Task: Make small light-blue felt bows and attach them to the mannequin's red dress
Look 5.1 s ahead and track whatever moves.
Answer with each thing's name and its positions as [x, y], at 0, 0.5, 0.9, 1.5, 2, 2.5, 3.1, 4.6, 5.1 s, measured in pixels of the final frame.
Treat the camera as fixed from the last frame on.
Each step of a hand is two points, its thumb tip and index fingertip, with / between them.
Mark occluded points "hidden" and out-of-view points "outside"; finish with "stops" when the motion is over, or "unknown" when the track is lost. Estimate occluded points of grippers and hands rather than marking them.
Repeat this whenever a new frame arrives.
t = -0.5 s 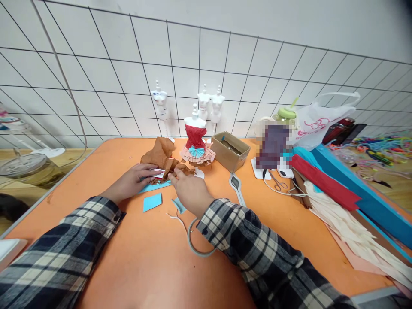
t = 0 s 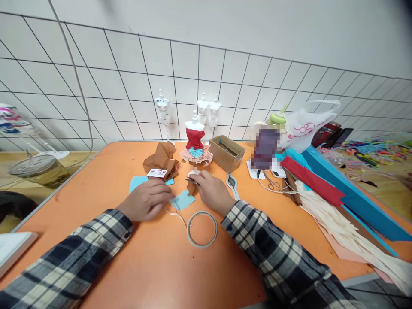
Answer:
small dark thread snips: [192, 180] [193, 193] [186, 190] [176, 184] [178, 192] [174, 185] [184, 186] [191, 220] [210, 196]
white tape roll: [202, 229] [202, 229] [202, 229] [202, 229] [202, 229] [202, 229] [202, 229] [199, 234] [197, 188]
small brown paper scrap: [192, 186] [189, 189] [182, 186] [172, 177] hidden hidden hidden hidden hidden
small light-blue felt rectangle: [154, 198] [152, 198] [151, 198] [167, 184] [164, 182] [167, 181] [168, 180] [167, 178] [162, 180]
light-blue felt scrap: [183, 200] [182, 200] [179, 196] [171, 189] [166, 191] [164, 186] [157, 186] stops
rounded pale-blue felt scrap: [175, 204] [175, 204] [175, 204] [175, 204] [175, 204] [176, 192] [180, 192] [174, 184] [174, 184]
left hand: [161, 201]/[174, 200] [170, 200]/[174, 200] [156, 204]/[159, 193] [165, 192]/[170, 193] [154, 186]/[159, 186] [156, 188]/[160, 189] [161, 190]/[163, 182] [163, 191]/[172, 186] [170, 222]/[159, 233]
right hand: [199, 186]/[189, 178] [189, 195]/[189, 191] [186, 194]/[183, 191] [179, 191]/[172, 183] [179, 196]/[174, 191] [176, 186]/[173, 184] [187, 188]/[180, 184] [196, 217]/[190, 219] [202, 197]/[204, 195]

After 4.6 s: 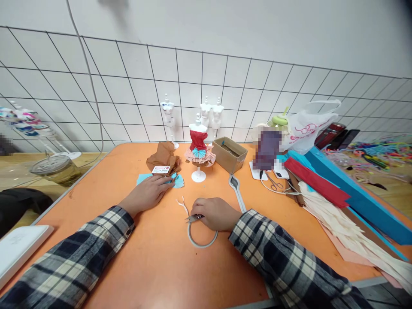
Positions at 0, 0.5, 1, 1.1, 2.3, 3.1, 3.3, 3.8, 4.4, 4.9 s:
small dark thread snips: [194, 218] [213, 194] [201, 209] [199, 210] [201, 206] [200, 205] [200, 204] [200, 205] [206, 201] [195, 208]
white tape roll: [202, 230] [200, 186] [189, 194] [189, 194] [179, 195] [182, 192] [183, 192] [181, 192] [174, 188] [176, 190]
left hand: [168, 190]/[176, 185] [175, 218]/[164, 229] [186, 201]/[190, 202] [183, 198]/[188, 199] [180, 192]/[183, 192] [186, 198]/[187, 191] [190, 207]/[189, 185] [191, 207]/[184, 179] [185, 200]/[179, 179] [187, 203]/[180, 181]
right hand: [199, 216]/[193, 217] [205, 196]/[207, 193] [196, 210]/[194, 209] [197, 210]/[193, 208] [191, 209]/[190, 213] [189, 212]/[194, 215] [191, 211]/[194, 212] [191, 212]/[195, 215] [198, 201]/[198, 196] [196, 208]/[195, 218]

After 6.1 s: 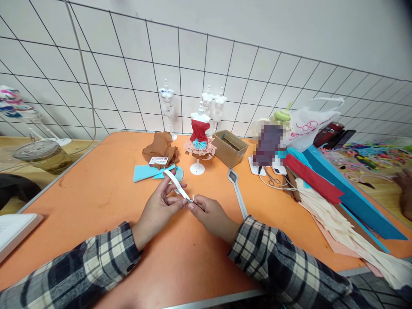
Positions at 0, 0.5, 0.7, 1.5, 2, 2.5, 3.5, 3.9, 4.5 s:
small dark thread snips: [196, 204] [196, 205] [199, 204] [206, 196] [193, 203] [193, 206] [191, 203] [191, 203] [199, 203]
right hand: [189, 206]/[196, 213] [189, 207]/[195, 214] [190, 208]/[192, 199] [197, 200]/[197, 200] [197, 202]/[194, 216] [196, 202]/[194, 217] [192, 206]/[197, 216] [192, 206]/[198, 216] [195, 204]/[197, 204]

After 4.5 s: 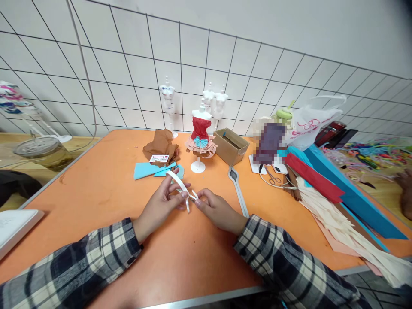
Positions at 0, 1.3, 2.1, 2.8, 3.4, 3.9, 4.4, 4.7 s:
small dark thread snips: [200, 201] [201, 205] [199, 212] [195, 202] [194, 204] [194, 204] [206, 198] [207, 199]
left hand: [188, 192]/[177, 169] [185, 185]/[174, 165] [190, 193]/[185, 177] stops
right hand: [195, 202]/[198, 202] [188, 216]/[193, 215] [196, 201]/[194, 214] [198, 203]/[197, 214] [197, 204]/[198, 218] [197, 204]/[198, 217] [196, 207]/[197, 209] [200, 204]/[201, 210]

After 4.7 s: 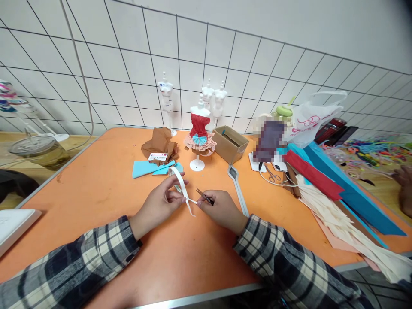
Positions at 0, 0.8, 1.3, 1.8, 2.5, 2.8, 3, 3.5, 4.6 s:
small dark thread snips: [206, 197] [194, 203] [194, 204] [193, 205] [192, 203] hidden hidden hidden [208, 196]
right hand: [199, 202]/[201, 208] [196, 201]/[195, 215] [196, 202]/[195, 215] [195, 203]/[196, 217] [195, 202]/[196, 216] [193, 202]/[196, 215] [193, 203]/[196, 215] [194, 203]/[196, 214] [196, 204]/[199, 205]

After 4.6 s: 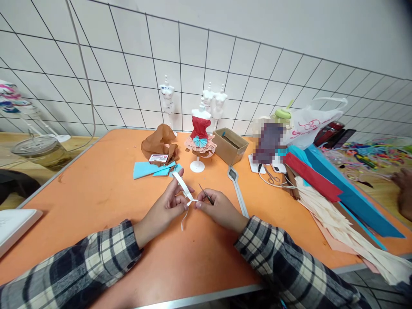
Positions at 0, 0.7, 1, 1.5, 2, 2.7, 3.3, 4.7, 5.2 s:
small dark thread snips: [208, 197] [206, 198] [205, 198] [202, 199] [204, 199] [203, 201] [203, 202] [204, 218] [199, 215]
white tape roll: [182, 185] [185, 183] [188, 183] [188, 185] [189, 185] [184, 182] [175, 184] [171, 182] [174, 180]
left hand: [191, 202]/[182, 170] [190, 191]/[185, 175] [191, 193]/[185, 176] [194, 196]/[191, 178] [193, 195]/[189, 177] [195, 195]/[180, 170] [189, 192]/[180, 168] [187, 186]/[179, 169] [185, 186]/[182, 180]
right hand: [196, 205]/[199, 206] [198, 206]/[197, 201] [196, 202]/[198, 206] [193, 204]/[195, 209] [194, 205]/[196, 207] [190, 210]/[195, 203] [193, 208]/[197, 199] [193, 206]/[195, 223] [195, 207]/[194, 218]

